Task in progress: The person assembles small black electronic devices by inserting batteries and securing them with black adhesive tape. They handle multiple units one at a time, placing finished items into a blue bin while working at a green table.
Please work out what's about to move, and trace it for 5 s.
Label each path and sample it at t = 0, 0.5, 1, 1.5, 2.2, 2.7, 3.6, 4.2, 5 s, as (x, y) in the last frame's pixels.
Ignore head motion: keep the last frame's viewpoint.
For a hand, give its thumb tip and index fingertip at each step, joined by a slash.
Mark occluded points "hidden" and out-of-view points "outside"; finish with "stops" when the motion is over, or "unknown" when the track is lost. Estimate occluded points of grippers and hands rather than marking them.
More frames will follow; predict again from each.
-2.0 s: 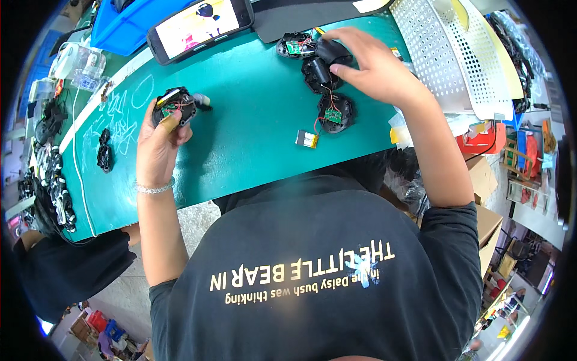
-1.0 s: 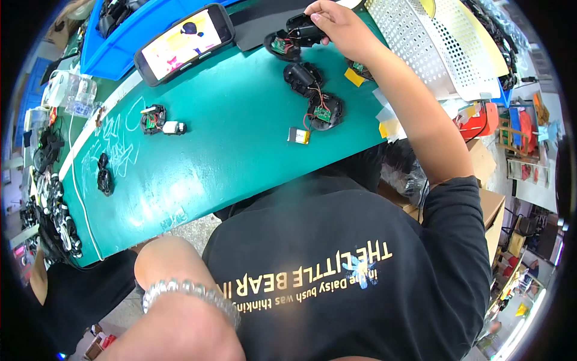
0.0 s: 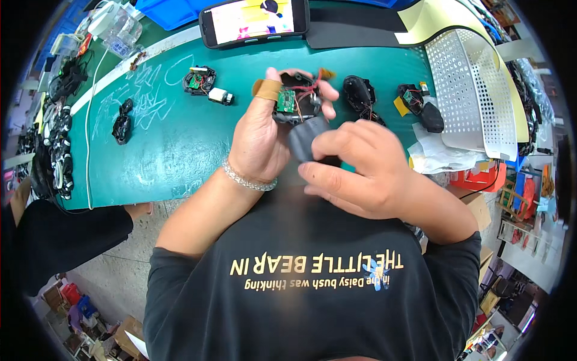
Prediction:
black device with rounded shell and wired battery: (302, 113) (310, 120) (322, 135) (328, 140) (321, 127) (305, 114) stops
strip of black adhesive tape: hidden hidden hidden hidden hidden hidden hidden (407, 30) (307, 78)
left hand: (267, 67)/(312, 79) (262, 77)/(315, 84) (312, 90)/(331, 101) (328, 110)/(334, 98) (321, 103)/(333, 100) (291, 76)/(308, 86) unknown
right hand: (324, 184)/(316, 172) (355, 71)/(318, 84) (349, 96)/(337, 69) (335, 103)/(345, 93) (330, 100)/(331, 93) (401, 32)/(409, 31) (397, 37)/(403, 35) (411, 24)/(410, 27) (309, 81)/(316, 66)

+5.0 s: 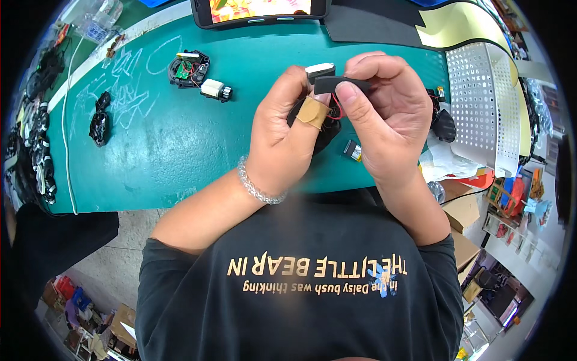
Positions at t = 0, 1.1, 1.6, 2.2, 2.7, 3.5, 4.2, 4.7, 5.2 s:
black device with rounded shell and wired battery: (323, 122) (320, 124) (352, 166) (345, 177) (334, 133) (324, 112) (321, 107) stops
strip of black adhesive tape: (338, 85) (343, 102) (368, 149) (363, 167) (373, 125) hidden hidden hidden hidden
left hand: (329, 94)/(331, 92) (334, 111)/(344, 89) (346, 145)/(368, 145) (338, 164)/(373, 152) (348, 133)/(364, 109) (324, 107)/(333, 82) (329, 101)/(326, 77) (326, 96)/(325, 76) (324, 103)/(327, 90)
right hand: (340, 89)/(351, 71) (331, 109)/(338, 79) (384, 145)/(378, 122) (366, 185)/(381, 147) (365, 129)/(379, 109) (376, 77)/(375, 65) (338, 92)/(346, 78) (337, 92)/(354, 87) (334, 95)/(347, 89)

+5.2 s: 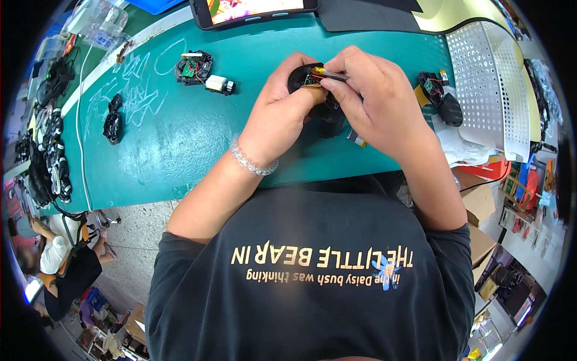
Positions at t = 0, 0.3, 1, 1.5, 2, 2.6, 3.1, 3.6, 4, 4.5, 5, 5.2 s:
black device with rounded shell and wired battery: (316, 95) (317, 95) (323, 97) (324, 98) (328, 106) (332, 107) (330, 106) (331, 107) (337, 122) (308, 87) (204, 102) (202, 113)
left hand: (321, 89)/(324, 77) (319, 89)/(321, 78) (323, 88)/(323, 80) (323, 89)/(324, 83) (322, 93)/(330, 86) (326, 92)/(334, 88) (320, 90)/(325, 90) (339, 106)/(335, 97) (349, 127)/(341, 114) (313, 84)/(307, 60) (170, 90)/(157, 76) (163, 96)/(139, 85)
right hand: (329, 80)/(340, 73) (339, 82)/(341, 74) (349, 78)/(355, 69) (344, 82)/(350, 76) (339, 89)/(351, 87) (354, 97)/(363, 85) (341, 93)/(353, 81) (348, 97)/(352, 103) (357, 120)/(361, 119) (402, 86)/(398, 65) (440, 85)/(442, 67) (420, 103)/(425, 90)

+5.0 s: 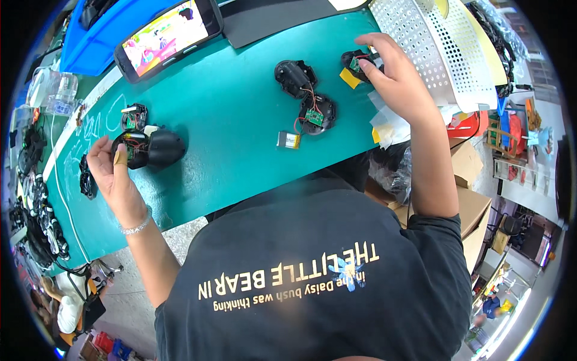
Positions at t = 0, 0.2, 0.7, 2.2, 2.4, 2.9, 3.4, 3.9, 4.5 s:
open black device with wired silver battery: (307, 97) (307, 97) (308, 97) (290, 100) (278, 112) (286, 109) (288, 99) stops
left hand: (120, 145)/(108, 135) (113, 153)/(93, 150) (288, 148)/(289, 113) (250, 126)/(249, 111) (256, 116)/(252, 107) (254, 112)/(251, 106) (258, 115)/(250, 107) (261, 109)/(255, 102) (247, 101)/(239, 98)
right hand: (364, 60)/(363, 41) (345, 86)/(346, 71) (322, 127)/(330, 97) (253, 126)/(252, 105) (255, 116)/(263, 98) outside outside outside outside

